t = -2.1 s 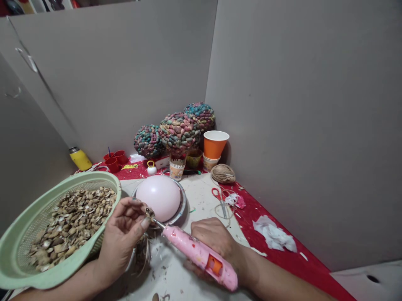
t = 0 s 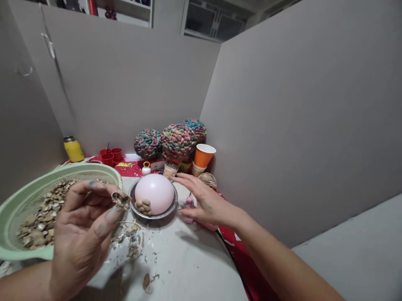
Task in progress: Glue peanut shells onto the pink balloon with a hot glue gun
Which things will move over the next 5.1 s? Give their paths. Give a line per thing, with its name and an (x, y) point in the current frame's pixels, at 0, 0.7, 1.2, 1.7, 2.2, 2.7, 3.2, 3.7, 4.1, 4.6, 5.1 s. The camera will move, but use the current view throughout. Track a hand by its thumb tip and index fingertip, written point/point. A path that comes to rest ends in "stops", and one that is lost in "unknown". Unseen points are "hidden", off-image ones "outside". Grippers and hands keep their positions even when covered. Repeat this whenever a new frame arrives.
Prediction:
peanut shell: (121, 201) (134, 200) (151, 190) (154, 188) hidden hidden hidden hidden hidden hidden hidden
left hand: (120, 205)/(100, 190) (134, 205)/(119, 192) (149, 198)/(152, 191) (154, 192)/(157, 187) (153, 191)/(156, 190) (141, 187)/(144, 177) (147, 186)/(150, 176) stops
right hand: (179, 212)/(171, 182) (158, 201)/(147, 170) (157, 202)/(154, 170) (157, 200)/(155, 170) (158, 201)/(155, 171) (160, 199)/(157, 171) (164, 190)/(163, 173) (161, 199)/(161, 197) (161, 200)/(159, 197) (162, 202)/(160, 195) (161, 199)/(161, 177)

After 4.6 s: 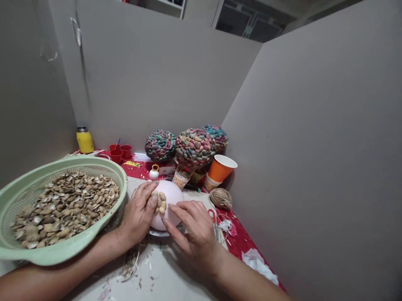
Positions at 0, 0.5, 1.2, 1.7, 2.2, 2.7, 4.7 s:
pink hot glue gun: hidden hidden (199, 234) (262, 223) (201, 193) (203, 198) (200, 215)
left hand: (154, 195)/(159, 185) (153, 195)/(157, 182) (151, 200)/(149, 177) (150, 224)/(130, 188) (152, 219)/(135, 185) (159, 208)/(143, 177) (165, 217)/(153, 183)
right hand: (169, 218)/(168, 209) (168, 213)/(171, 186) (207, 243)/(204, 225) (240, 218)/(230, 214) (188, 195)/(182, 190) (190, 199)/(182, 200) (182, 218)/(179, 211)

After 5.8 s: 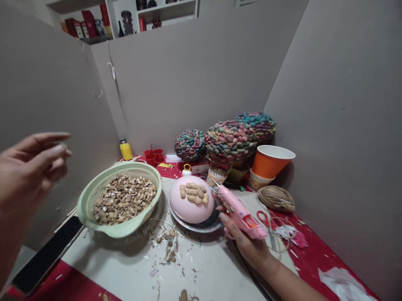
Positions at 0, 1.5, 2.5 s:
pink hot glue gun: (240, 212) (247, 210) (250, 211)
left hand: (68, 150)/(68, 140) (144, 178)/(141, 177) (129, 176)/(133, 176)

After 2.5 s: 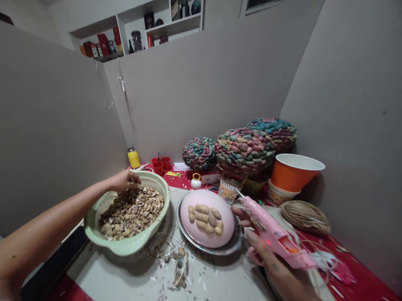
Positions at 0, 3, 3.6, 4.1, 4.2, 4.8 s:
pink hot glue gun: (274, 232) hidden (309, 262) (289, 274) (285, 277) outside
peanut shell: hidden (159, 188) (257, 260) (251, 282) (245, 282) (208, 243)
left hand: (136, 186)/(140, 186) (165, 186)/(160, 188) (270, 269)/(246, 254) (254, 282)/(240, 263) (250, 284)/(237, 266) (212, 245)/(208, 232)

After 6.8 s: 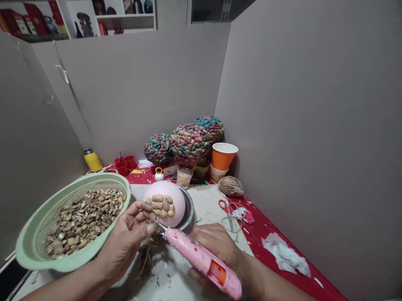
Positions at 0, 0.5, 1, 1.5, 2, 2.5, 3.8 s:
left hand: (157, 224)/(150, 209) (158, 224)/(151, 209) (155, 222)/(148, 208) (154, 220)/(146, 206) (152, 217)/(143, 204) (151, 215)/(142, 202) (154, 219)/(145, 206)
right hand: (189, 276)/(201, 266) (187, 268)/(201, 263) (186, 265)/(201, 264) (186, 265)/(201, 265) stops

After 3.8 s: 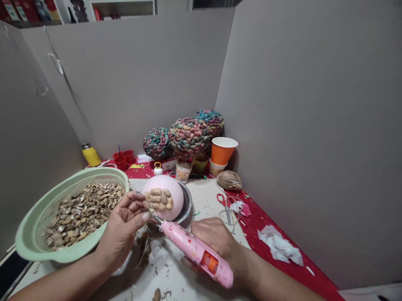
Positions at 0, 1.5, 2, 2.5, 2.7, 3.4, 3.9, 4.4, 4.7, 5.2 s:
pink hot glue gun: (194, 250) (206, 223) (212, 228) stops
pink balloon with peanut shells: (162, 198) (162, 198) (162, 198) (163, 198) (166, 198) (168, 199) (168, 191) (168, 194) (169, 194) (172, 197)
peanut shell: (150, 209) (120, 203) (122, 200) (131, 201) (133, 201) (148, 194) (149, 187) hidden hidden hidden
left hand: (152, 213)/(143, 200) (118, 206)/(110, 189) (120, 202)/(113, 186) (128, 203)/(120, 188) (133, 201)/(124, 189) (146, 197)/(151, 195) (151, 187)/(150, 183) (160, 187)/(163, 195) (166, 188)/(166, 198) (169, 191)/(170, 203)
right hand: (182, 258)/(199, 259) (216, 229)/(216, 213) (172, 229)/(157, 177) (171, 216)/(162, 169) (173, 210)/(167, 166) (174, 210)/(166, 172) (174, 209)/(171, 168) (172, 214)/(168, 172) stops

